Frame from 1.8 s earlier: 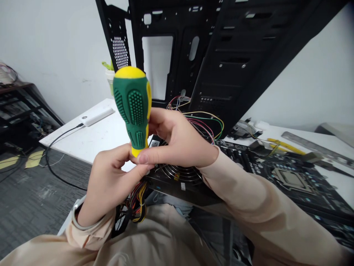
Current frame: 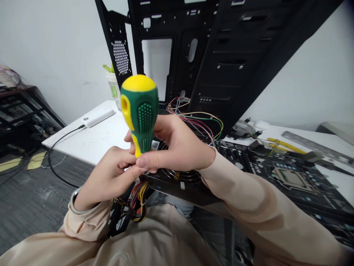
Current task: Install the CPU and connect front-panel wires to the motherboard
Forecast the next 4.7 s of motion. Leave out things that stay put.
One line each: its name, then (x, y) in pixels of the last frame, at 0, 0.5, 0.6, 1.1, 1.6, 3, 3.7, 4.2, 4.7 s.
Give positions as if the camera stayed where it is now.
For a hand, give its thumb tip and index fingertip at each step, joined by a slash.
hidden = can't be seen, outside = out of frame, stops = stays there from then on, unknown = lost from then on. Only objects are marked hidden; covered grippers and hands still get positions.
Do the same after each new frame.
green and yellow screwdriver: (142, 135) (133, 132) (130, 131) (131, 137) (134, 133) (129, 130) (137, 131) stops
left hand: (149, 166)/(152, 175) (147, 163)/(148, 169) (146, 163)/(148, 169) (146, 166)/(144, 182) (152, 163)/(148, 164) (151, 163)/(151, 164) (152, 163)/(157, 158) (150, 163)/(149, 165) (148, 164)/(153, 168)
right hand: (130, 159)/(129, 147) (128, 161)/(128, 143) (129, 159)/(128, 142) (128, 164)/(125, 145) (129, 157)/(136, 145) (127, 159)/(130, 139) (138, 150)/(129, 133) (139, 154)/(136, 137) (136, 161)/(128, 138)

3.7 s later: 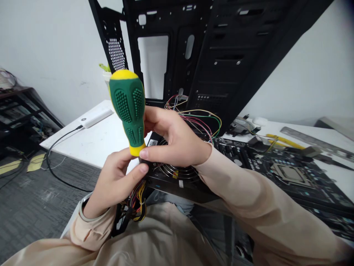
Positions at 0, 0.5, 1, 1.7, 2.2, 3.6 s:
green and yellow screwdriver: (133, 130) (130, 131) (132, 130) (144, 131) (131, 132) (231, 34)
left hand: (149, 163)/(154, 157) (147, 163)/(147, 164) (145, 163)/(151, 167) (147, 163)/(149, 174) (146, 164)/(146, 173) (141, 157)/(142, 146)
right hand: (134, 150)/(124, 133) (135, 154)/(131, 137) (132, 161)/(124, 138) (131, 164)/(127, 144) (126, 168)/(128, 151) (201, 50)/(194, 58)

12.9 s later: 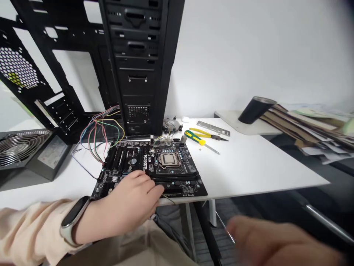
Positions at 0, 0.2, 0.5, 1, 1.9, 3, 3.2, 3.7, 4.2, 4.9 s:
metal CPU socket load plate with lever: (169, 160) (169, 160) (169, 160) (164, 161) (161, 155) (163, 155) (166, 155) (176, 152) (182, 151) (183, 153)
left hand: (158, 197)/(159, 195) (155, 200)/(155, 205) (162, 205)/(165, 199) (162, 191)/(167, 180) (159, 190)/(163, 176) (160, 189)/(163, 173) (158, 187)/(163, 173) (149, 189)/(163, 173) stops

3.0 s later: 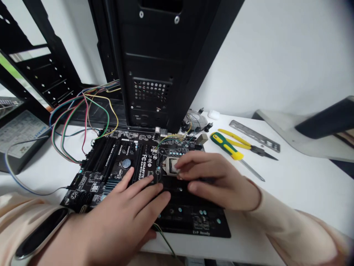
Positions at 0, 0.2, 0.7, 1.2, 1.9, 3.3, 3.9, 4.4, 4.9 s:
square silver CPU chip: (175, 166) (175, 166) (175, 166) (175, 166) (175, 166) (214, 140) (216, 143) (219, 143) (221, 138)
metal CPU socket load plate with lever: (174, 167) (180, 167) (193, 163) (206, 168) stops
left hand: (160, 225)/(169, 198) (157, 219)/(169, 197) (143, 216)/(168, 197) (142, 218)/(167, 196) (141, 218)/(167, 196) (148, 221)/(169, 200) (138, 217)/(166, 199) (139, 214)/(168, 200) (140, 213)/(168, 200)
right hand: (185, 187)/(182, 187) (203, 154)/(198, 159) (187, 177)/(180, 144) (216, 146)/(203, 158) (202, 148)/(222, 162) (211, 144)/(221, 146) (211, 140)/(219, 142) (218, 138)/(224, 139) (218, 134)/(225, 138)

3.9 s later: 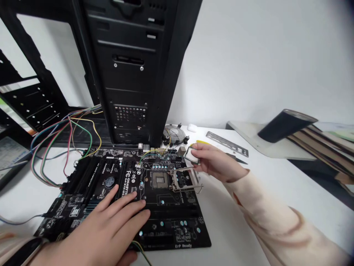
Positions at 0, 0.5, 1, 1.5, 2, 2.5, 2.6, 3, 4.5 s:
square silver CPU chip: (192, 154) (194, 154) (195, 150) (198, 154) (193, 163) stops
right hand: (186, 152)/(194, 154) (192, 150)/(197, 151) (191, 147)/(199, 150) (198, 152)/(196, 152) (195, 157)/(193, 163) (199, 156)/(193, 158) (204, 158)/(194, 159) (198, 162)/(186, 155) (212, 158)/(207, 164)

